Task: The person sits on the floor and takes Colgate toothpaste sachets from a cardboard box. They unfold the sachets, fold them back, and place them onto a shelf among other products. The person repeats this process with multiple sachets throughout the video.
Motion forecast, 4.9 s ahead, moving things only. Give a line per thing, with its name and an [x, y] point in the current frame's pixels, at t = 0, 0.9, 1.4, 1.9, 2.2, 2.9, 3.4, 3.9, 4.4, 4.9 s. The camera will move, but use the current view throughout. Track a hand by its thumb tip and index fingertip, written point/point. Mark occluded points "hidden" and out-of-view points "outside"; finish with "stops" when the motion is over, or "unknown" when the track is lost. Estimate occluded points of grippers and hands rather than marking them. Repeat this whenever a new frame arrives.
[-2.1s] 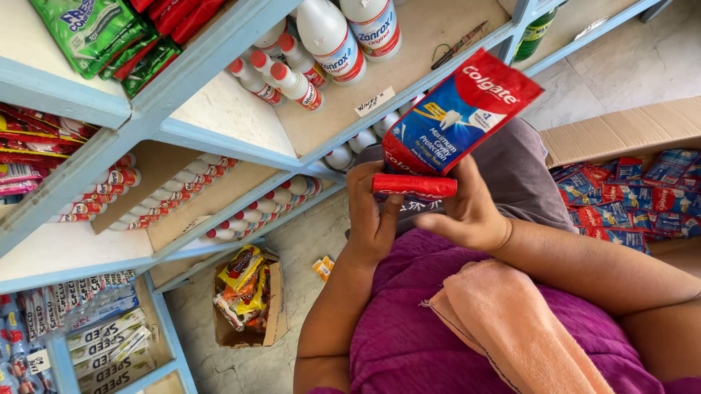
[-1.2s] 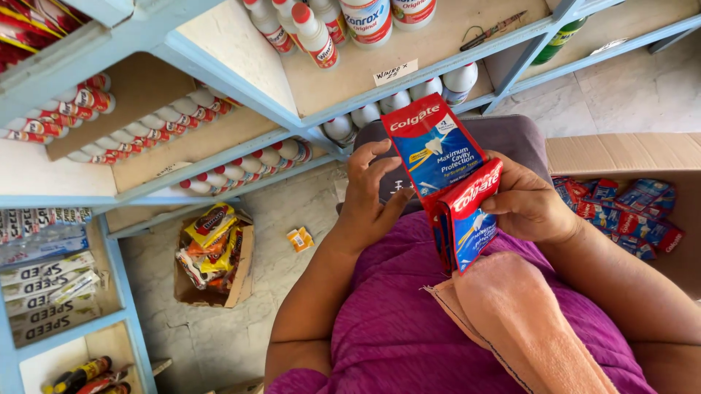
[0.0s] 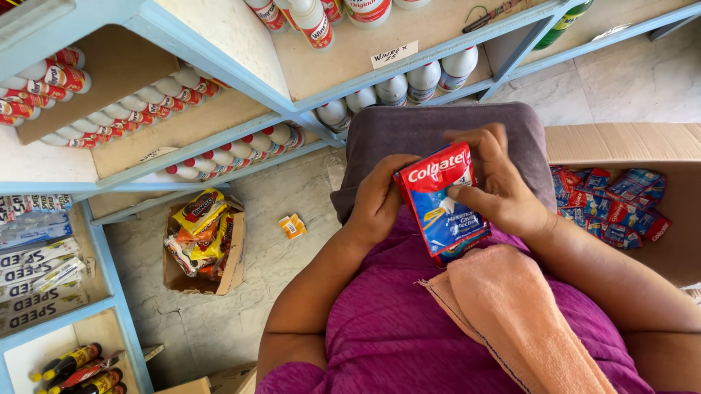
folded Colgate sachet strip: [444, 202] [430, 195] [428, 187] [440, 210] [429, 211] [372, 156] [376, 159] [320, 18] outside outside
left hand: [401, 181]/[416, 160] [411, 178]/[413, 163] [403, 166]/[408, 159] [414, 195]/[413, 180] [400, 208]/[400, 189] [355, 175]/[363, 167] [362, 180]/[369, 176] [290, 84]/[299, 69] outside outside
right hand: [449, 190]/[447, 137] [433, 179]/[438, 156] [432, 188]/[424, 172] [441, 209]/[429, 192] [445, 205]/[431, 190] [410, 182]/[419, 131] [391, 206]/[370, 178] [359, 123]/[324, 111] outside outside

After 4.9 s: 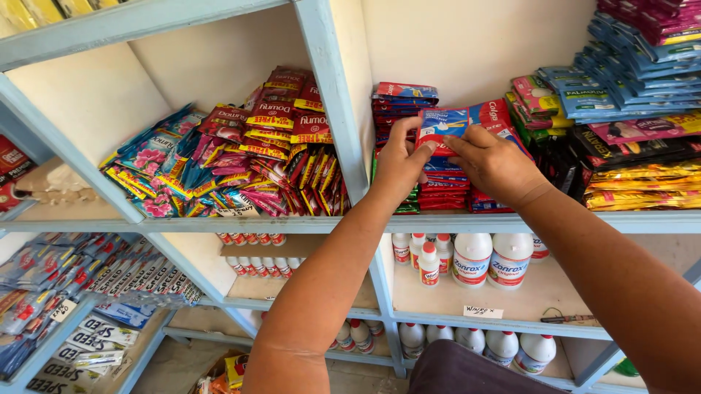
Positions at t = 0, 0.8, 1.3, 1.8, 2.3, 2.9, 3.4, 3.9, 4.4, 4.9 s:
folded Colgate sachet strip: [445, 131] [439, 135] [436, 137] [430, 137] [431, 143] [429, 145] [452, 139] hidden hidden hidden
left hand: [435, 146]/[422, 124] [428, 159]/[427, 137] [423, 163]/[425, 147] [425, 168]/[427, 147] [428, 169]/[427, 148] [419, 277]/[428, 260] outside/[467, 393] outside outside outside
right hand: [459, 162]/[447, 139] [459, 161]/[452, 138] [453, 165]/[449, 149] [430, 139]/[425, 127] [430, 142]/[421, 134] [421, 147]/[419, 134] [554, 386]/[546, 368] outside outside outside

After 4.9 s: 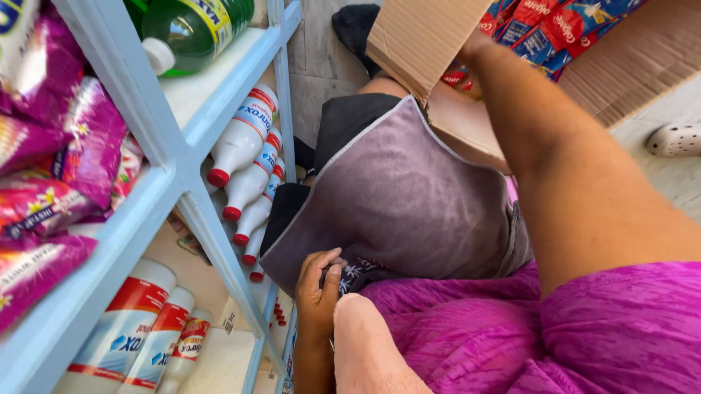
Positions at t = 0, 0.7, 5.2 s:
left hand: [336, 266]/[338, 250] [338, 242]/[339, 227] outside
right hand: [425, 26]/[421, 23] [400, 30]/[404, 22] unknown

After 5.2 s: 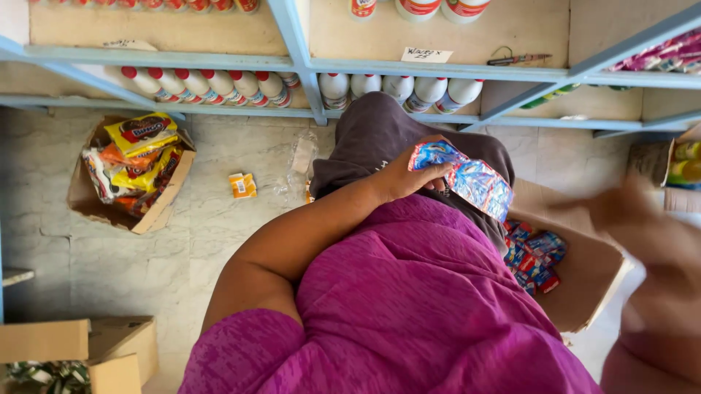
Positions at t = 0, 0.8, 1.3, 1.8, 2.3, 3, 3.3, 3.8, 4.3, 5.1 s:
long Colgate sachet strip: [466, 177] [360, 168] [343, 154] [398, 158] [486, 196] [446, 189] [417, 182] [398, 161] [387, 162] [384, 161]
left hand: [449, 165]/[455, 153] [312, 126]/[313, 107] [49, 40]/outside [215, 70]/[201, 43] [405, 212]/[420, 171] [481, 201]/[498, 175] [487, 210]/[493, 196] [477, 223]/[482, 215] [474, 217]/[462, 215] [489, 223]/[483, 218]

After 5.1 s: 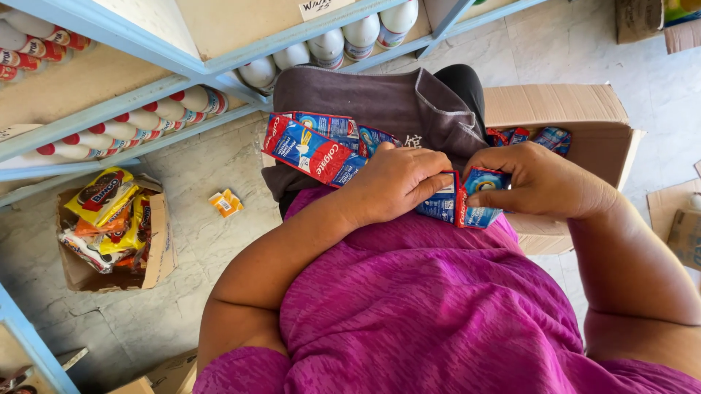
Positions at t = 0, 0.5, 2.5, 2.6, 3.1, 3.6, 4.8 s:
long Colgate sachet strip: [329, 153] [343, 149] [419, 160] [419, 160] [388, 153] [387, 161] [387, 161]
Colgate sachet strip: [484, 197] [631, 159] [265, 150] [242, 158] [270, 116] [256, 89] [303, 152]
left hand: [451, 183]/[446, 177] [456, 163]/[453, 157] [152, 195]/[155, 173] [158, 197]/[154, 173] [235, 128]/[223, 80] [211, 126]/[173, 17] [121, 163]/[126, 126]
right hand: [474, 200]/[465, 179] [657, 146]/[659, 143] [502, 129]/[504, 114] [473, 138]/[474, 123] [461, 162]/[446, 139] [386, 159]/[409, 87] [505, 143]/[499, 143]

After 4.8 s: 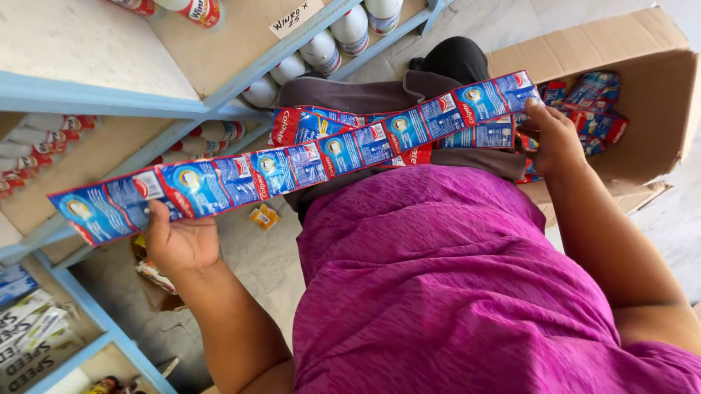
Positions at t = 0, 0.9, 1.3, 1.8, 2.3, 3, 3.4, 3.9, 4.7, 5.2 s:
Colgate sachet strip: [312, 162] [365, 151] [327, 149] [321, 145] [317, 155] [283, 155] [375, 138] [412, 58] [325, 127] [292, 120]
left hand: [153, 205]/[154, 172] [230, 182]/[213, 159] [237, 168]/[222, 145] [245, 171]/[233, 150] [234, 186]/[217, 164] [184, 218]/[163, 197] [265, 264]/[274, 244] [287, 197]/[292, 187] [329, 162]/[329, 117] [297, 141]/[282, 98]
right hand: [532, 105]/[526, 106] [574, 65]/[597, 36] [465, 128]/[443, 88] [413, 127]/[440, 79] [447, 124]/[435, 90] [452, 96]/[442, 72] outside outside [336, 118]/[317, 73] [364, 97]/[349, 50]

